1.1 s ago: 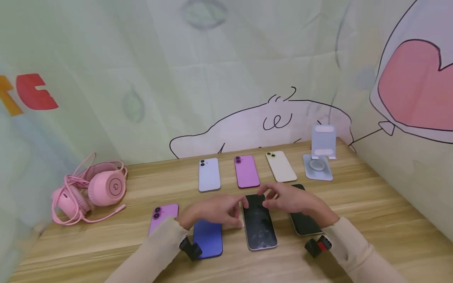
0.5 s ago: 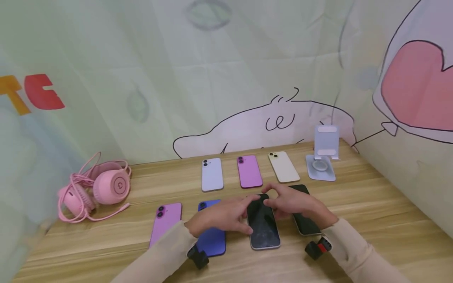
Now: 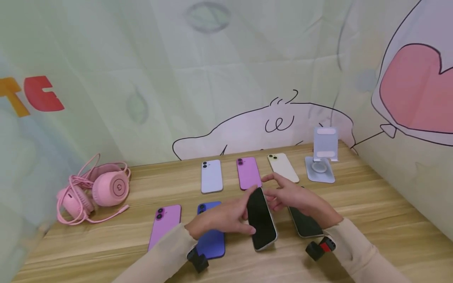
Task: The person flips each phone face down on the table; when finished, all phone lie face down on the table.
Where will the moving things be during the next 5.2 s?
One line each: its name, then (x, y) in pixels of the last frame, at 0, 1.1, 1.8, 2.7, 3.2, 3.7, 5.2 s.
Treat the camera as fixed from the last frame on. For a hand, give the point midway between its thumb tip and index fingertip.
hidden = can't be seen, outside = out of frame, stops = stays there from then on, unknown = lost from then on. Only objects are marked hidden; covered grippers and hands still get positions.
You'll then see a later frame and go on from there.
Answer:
pale lavender-white phone: (261, 219) (248, 222) (257, 222) stops
white phone with black screen: (305, 217) (305, 217) (305, 217) (305, 217) (305, 217) (306, 212) (288, 213)
left hand: (248, 206) (236, 206) (238, 213) (251, 214) (283, 213) (287, 208) (276, 194)
right hand: (254, 185) (247, 200) (254, 199) (274, 190) (299, 189) (299, 193) (283, 193)

